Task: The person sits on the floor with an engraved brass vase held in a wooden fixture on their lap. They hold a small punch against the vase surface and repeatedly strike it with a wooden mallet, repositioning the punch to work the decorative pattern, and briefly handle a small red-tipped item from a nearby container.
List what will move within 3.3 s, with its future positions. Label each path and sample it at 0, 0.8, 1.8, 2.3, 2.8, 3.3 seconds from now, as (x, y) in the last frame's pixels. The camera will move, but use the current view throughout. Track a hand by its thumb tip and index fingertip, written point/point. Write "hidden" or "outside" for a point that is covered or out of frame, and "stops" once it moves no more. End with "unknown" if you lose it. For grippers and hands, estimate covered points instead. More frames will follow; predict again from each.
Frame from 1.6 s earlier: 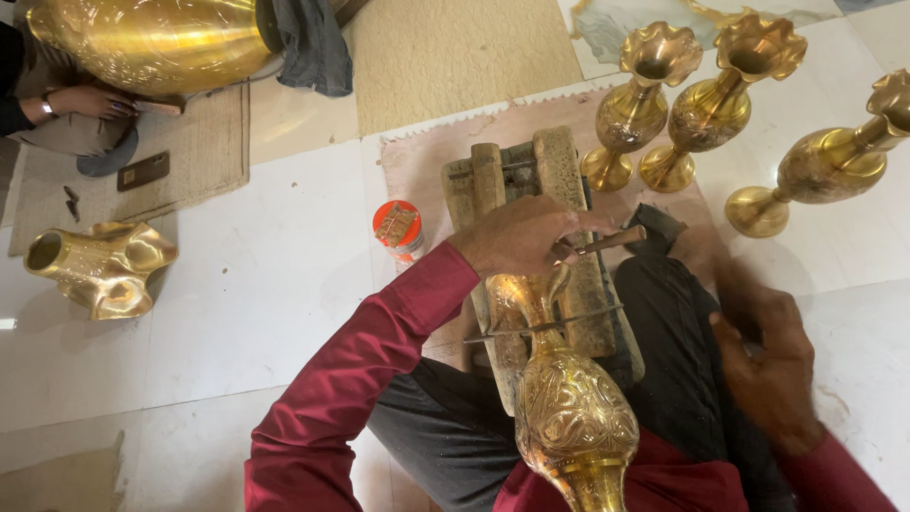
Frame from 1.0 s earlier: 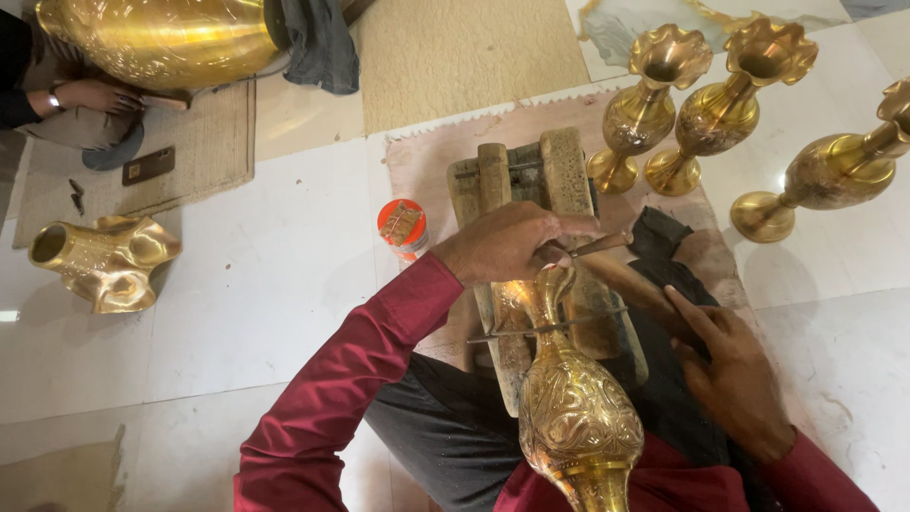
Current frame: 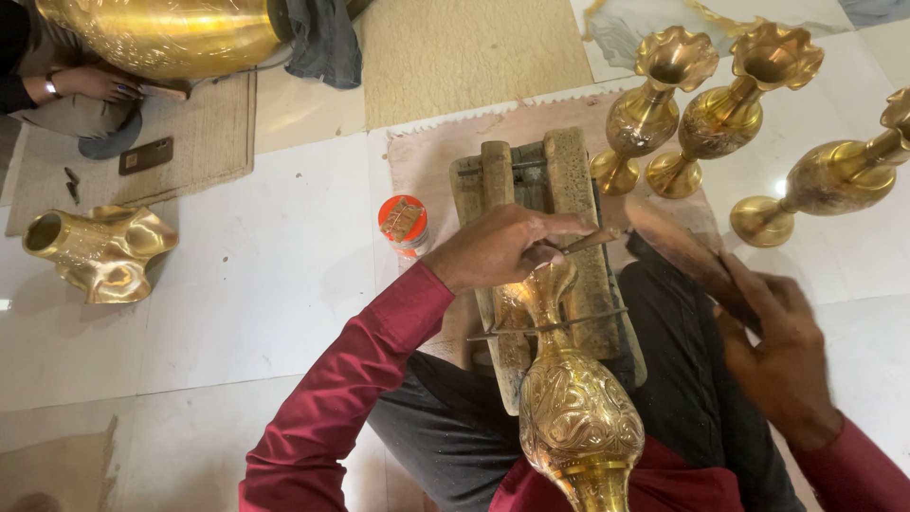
wooden mallet stick: (694, 262) (754, 209) (707, 200) (723, 179) (615, 239) (597, 232)
small metal punch: (586, 242) (567, 244) (544, 245) (539, 242) (525, 246) hidden
left hand: (558, 260)/(591, 225) (547, 260)/(577, 226) (526, 265)/(553, 232) (528, 265)/(539, 227) (513, 275)/(523, 248) (511, 278)/(521, 254)
right hand: (722, 313)/(731, 248) (735, 269)/(775, 206) (722, 266)/(739, 193) (723, 250)/(729, 180) (696, 269)/(652, 224) (666, 262)/(641, 200)

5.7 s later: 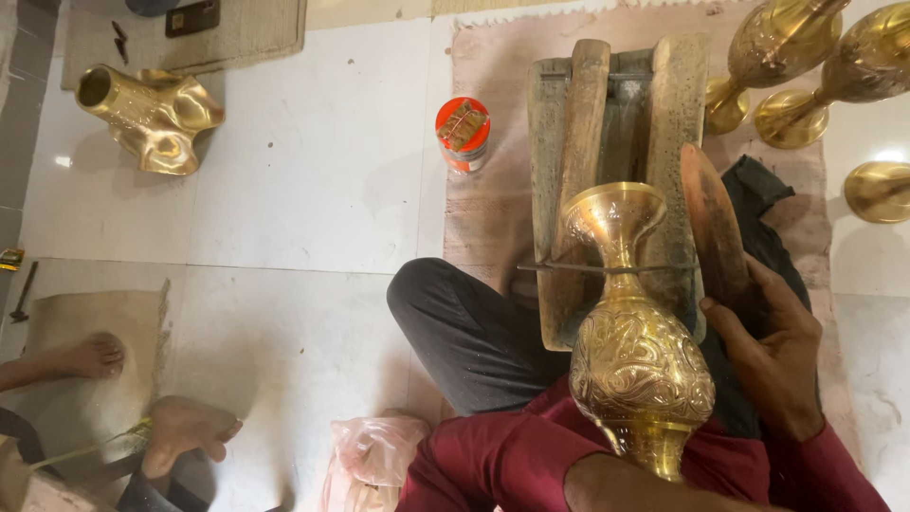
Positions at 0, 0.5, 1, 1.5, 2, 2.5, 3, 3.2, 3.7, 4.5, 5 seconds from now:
wooden mallet stick: (718, 235) (731, 245) (736, 259) (795, 247) (869, 227) (844, 206) (849, 200) (847, 202) (849, 197) (876, 186) (884, 169)
small metal punch: hidden (671, 155) (696, 144) (724, 167) (724, 171) (723, 163) (721, 161) (720, 160) (717, 161) (702, 163) (701, 156)
right hand: (708, 304)/(730, 253) (718, 315)/(744, 266) (727, 325)/(756, 278) (784, 319)/(822, 274) (848, 280)/(891, 211) (848, 273)/(889, 208) (858, 263)/(900, 194) (863, 262)/(906, 194) (862, 262)/(904, 192) (863, 254)/(900, 189) (865, 242)/(907, 171)

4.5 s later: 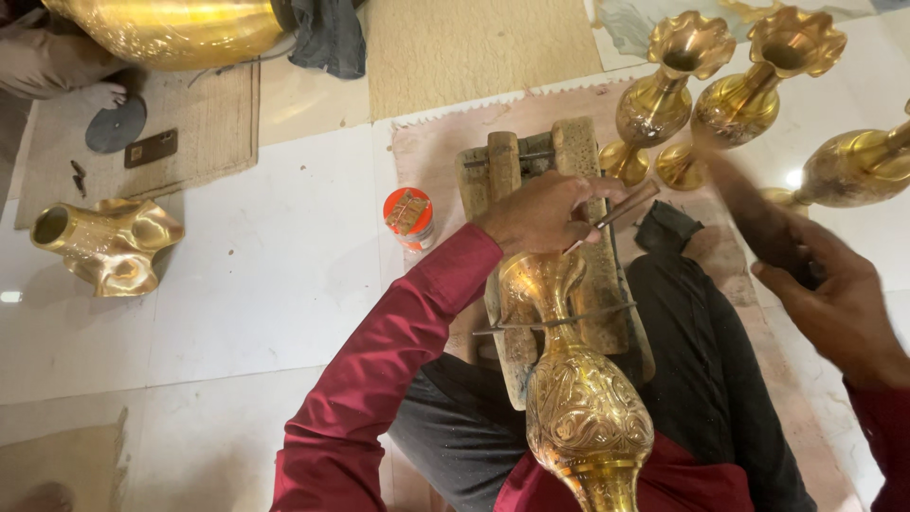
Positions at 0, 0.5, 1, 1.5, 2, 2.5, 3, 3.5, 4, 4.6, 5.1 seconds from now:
wooden mallet stick: (756, 213) (757, 199) (755, 198) (762, 198) (763, 182) (753, 169) (747, 151) (733, 166) (704, 165) (688, 144) (683, 140)
small metal punch: (616, 215) (612, 209) (606, 208) (599, 209) (592, 208) (584, 207) (580, 205) (573, 206) (568, 204) (558, 207) (550, 209)
left hand: (597, 240)/(623, 191) (593, 239)/(615, 190) (588, 240)/(610, 192) (581, 236)/(600, 192) (576, 236)/(600, 192) (572, 235)/(593, 191) (569, 236)/(589, 189) (565, 234)/(579, 184) (560, 234)/(569, 186) (556, 235)/(563, 189) (550, 237)/(556, 193)
right hand: (765, 271)/(775, 213) (763, 260)/(775, 198) (757, 256)/(766, 197) (757, 252)/(769, 192) (759, 245)/(772, 180) (748, 235)/(769, 168) (747, 228)/(751, 169) (747, 221)/(735, 157) (743, 208)/(726, 147) (730, 190)/(722, 126) (717, 185)/(713, 115)

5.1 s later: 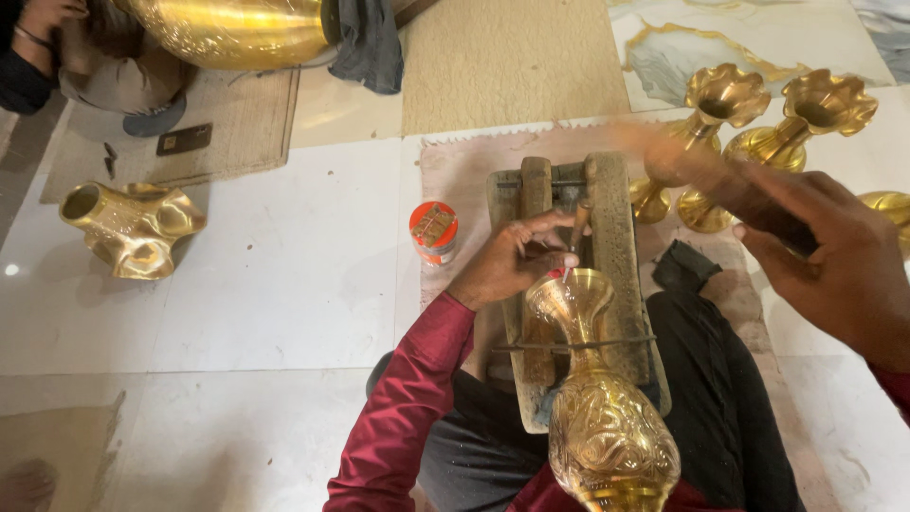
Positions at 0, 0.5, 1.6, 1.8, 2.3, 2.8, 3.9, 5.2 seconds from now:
wooden mallet stick: (718, 182) (715, 174) (647, 203) (725, 211) (677, 345) (691, 346) (727, 359) (688, 329)
small metal punch: (576, 236) (569, 236) (556, 242) (488, 249) (448, 329) (650, 265) (667, 302) (588, 244)
left hand: (573, 263)/(582, 221) (563, 263)/(572, 220) (555, 266)/(560, 230) (509, 257)/(497, 230) (484, 332)/(462, 315) (624, 286)/(658, 251) (625, 305)/(672, 293) (615, 260)/(624, 249)
right hand: (749, 228)/(751, 161) (748, 225)/(751, 150) (754, 228)/(722, 175) (759, 274)/(764, 216) (682, 395)/(667, 381) (684, 406)/(701, 362) (715, 406)/(754, 375) (691, 395)/(710, 339)

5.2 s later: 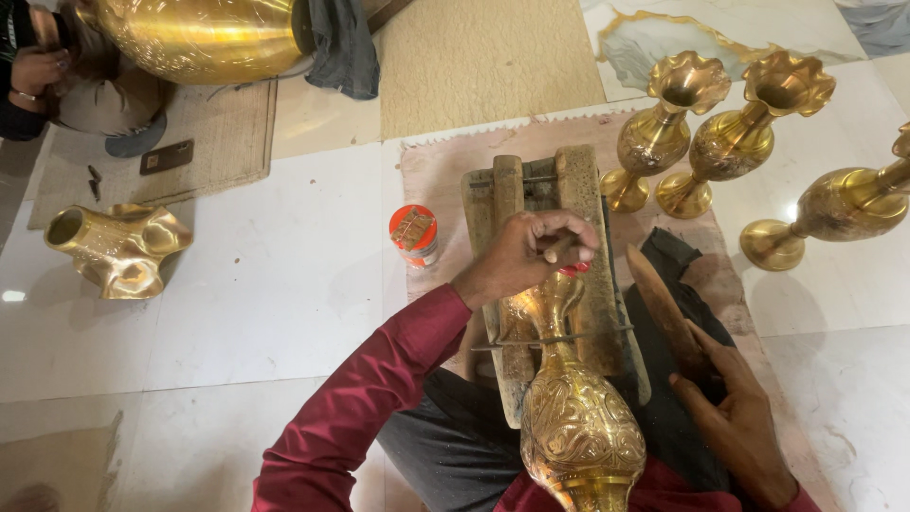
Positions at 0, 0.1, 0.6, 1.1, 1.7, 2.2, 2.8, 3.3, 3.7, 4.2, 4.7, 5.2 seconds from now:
wooden mallet stick: (668, 316) (672, 308) (684, 265) (679, 252) (668, 307) (668, 304) (724, 266) (737, 269) (729, 276) (743, 282) (781, 287) (712, 285)
small metal punch: (562, 239) (562, 240) (568, 243) (595, 240) (603, 257) (613, 253) (614, 252) (622, 253) (625, 256) (628, 256) (633, 256) (616, 247)
left hand: (588, 253)/(597, 241) (582, 251)/(594, 243) (613, 241)/(582, 285) (609, 278)/(617, 249) (593, 285)/(616, 237) (596, 281)/(619, 233) (588, 273)/(623, 232) (601, 278)/(630, 233) (597, 274)/(637, 235) (596, 275)/(644, 238) (601, 284)/(646, 239) (595, 277)/(628, 229)
right hand: (674, 380)/(690, 324) (671, 371)/(687, 320) (610, 312)/(615, 297) (605, 311)/(613, 296) (660, 363)/(677, 315) (696, 357)/(700, 296) (760, 317)/(774, 261) (759, 318)/(777, 263) (757, 322)/(773, 267) (753, 329)/(775, 279) (754, 329)/(790, 274) (725, 349)/(738, 285)

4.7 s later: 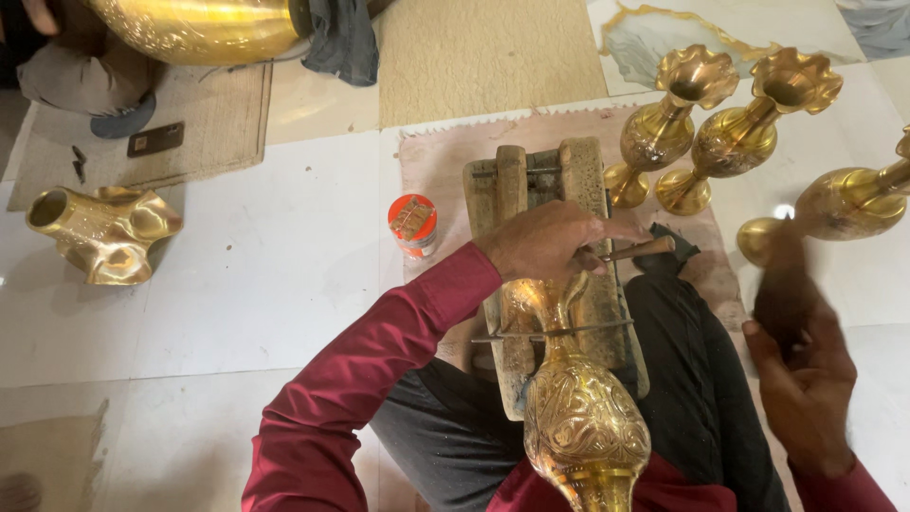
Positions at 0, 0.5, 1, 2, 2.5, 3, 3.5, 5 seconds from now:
wooden mallet stick: (782, 284) (712, 281) (702, 246) (797, 233) (773, 273) (717, 264) (650, 275) (749, 213)
small metal punch: (636, 250) (619, 241) (602, 241) (607, 245) (614, 246) (616, 248) (579, 240) (586, 241)
left hand: (602, 278)/(650, 234) (597, 271)/(631, 223) (588, 271)/(612, 223) (590, 271)/(615, 221) (589, 267)/(619, 224) (585, 263)/(622, 226) (568, 269)/(581, 222) (569, 265)/(591, 219)
right hand: (753, 325)/(792, 272) (723, 345)/(738, 282) (743, 297)/(740, 244) (759, 298)/(788, 238) (757, 307)/(767, 253) (764, 316)/(784, 262) (717, 308)/(694, 257) (750, 269)/(738, 213)

